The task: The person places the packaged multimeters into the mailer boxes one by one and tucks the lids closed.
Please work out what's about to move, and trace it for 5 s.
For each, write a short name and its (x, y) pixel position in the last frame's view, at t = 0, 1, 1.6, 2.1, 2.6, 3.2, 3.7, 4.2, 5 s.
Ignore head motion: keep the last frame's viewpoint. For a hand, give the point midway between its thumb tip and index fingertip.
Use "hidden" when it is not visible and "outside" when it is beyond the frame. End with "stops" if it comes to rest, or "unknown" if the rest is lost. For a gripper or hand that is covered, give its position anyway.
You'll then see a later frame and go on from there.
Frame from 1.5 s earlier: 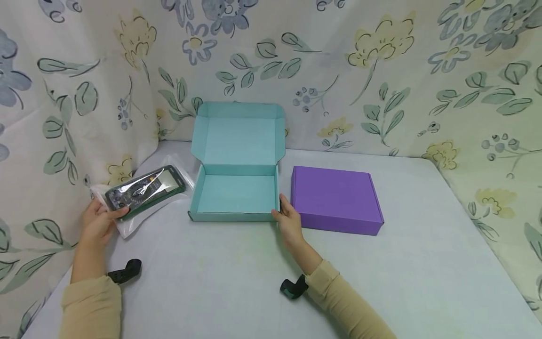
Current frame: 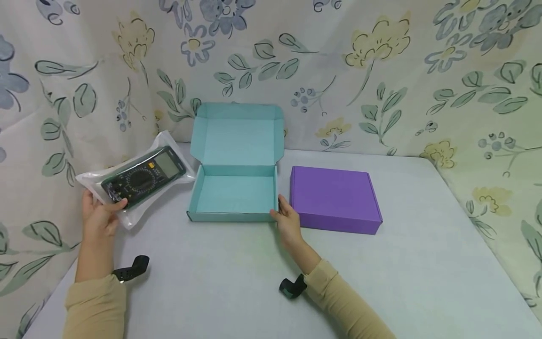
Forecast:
multimeter in clear plastic bag: hidden (135, 156) (194, 166) (217, 178) (219, 179) (219, 178) (218, 180) (222, 177) (227, 178)

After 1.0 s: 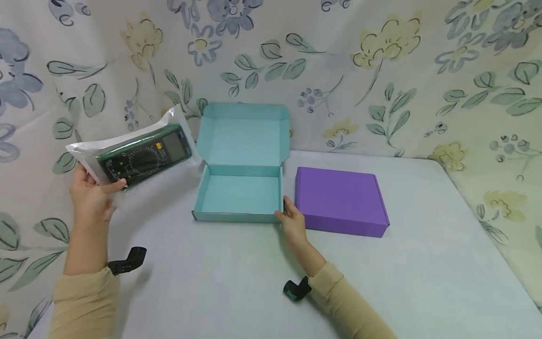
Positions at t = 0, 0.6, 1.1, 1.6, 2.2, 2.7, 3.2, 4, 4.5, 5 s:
multimeter in clear plastic bag: (142, 155) (200, 165) (222, 178) (224, 179) (224, 178) (224, 180) (227, 177) (232, 178) (236, 182) (237, 184)
left hand: (111, 167) (166, 170) (191, 178) (193, 180) (194, 176) (193, 179) (195, 178) (201, 180) (207, 183) (209, 185)

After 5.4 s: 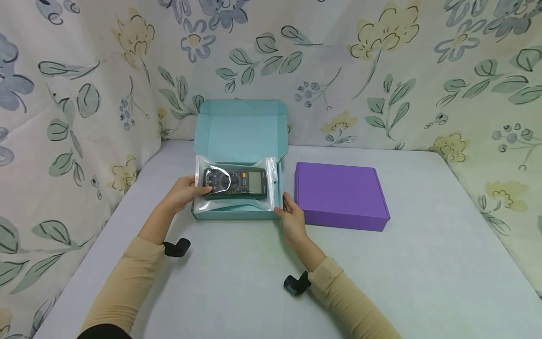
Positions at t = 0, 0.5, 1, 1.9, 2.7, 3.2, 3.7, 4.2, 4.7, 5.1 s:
left hand: (207, 185) (210, 188) (207, 193) (213, 192) (189, 169) (189, 149) (183, 142) unknown

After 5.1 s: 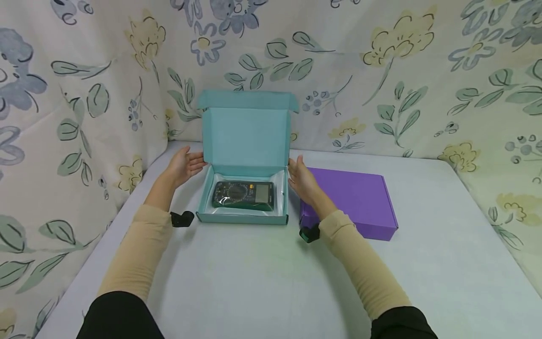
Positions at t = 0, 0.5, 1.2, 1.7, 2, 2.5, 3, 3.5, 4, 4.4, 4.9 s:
teal mailer box: (246, 169) (243, 172) (242, 179) (243, 188) (242, 191) (243, 194) stops
left hand: (194, 149) (195, 153) (200, 156) (201, 166) (197, 166) (203, 177) (196, 178) (188, 188) (189, 196) (189, 201) unknown
right hand: (294, 156) (293, 161) (287, 165) (289, 175) (290, 182) (290, 186) (295, 183) (294, 195) (289, 204) (289, 209) (289, 214)

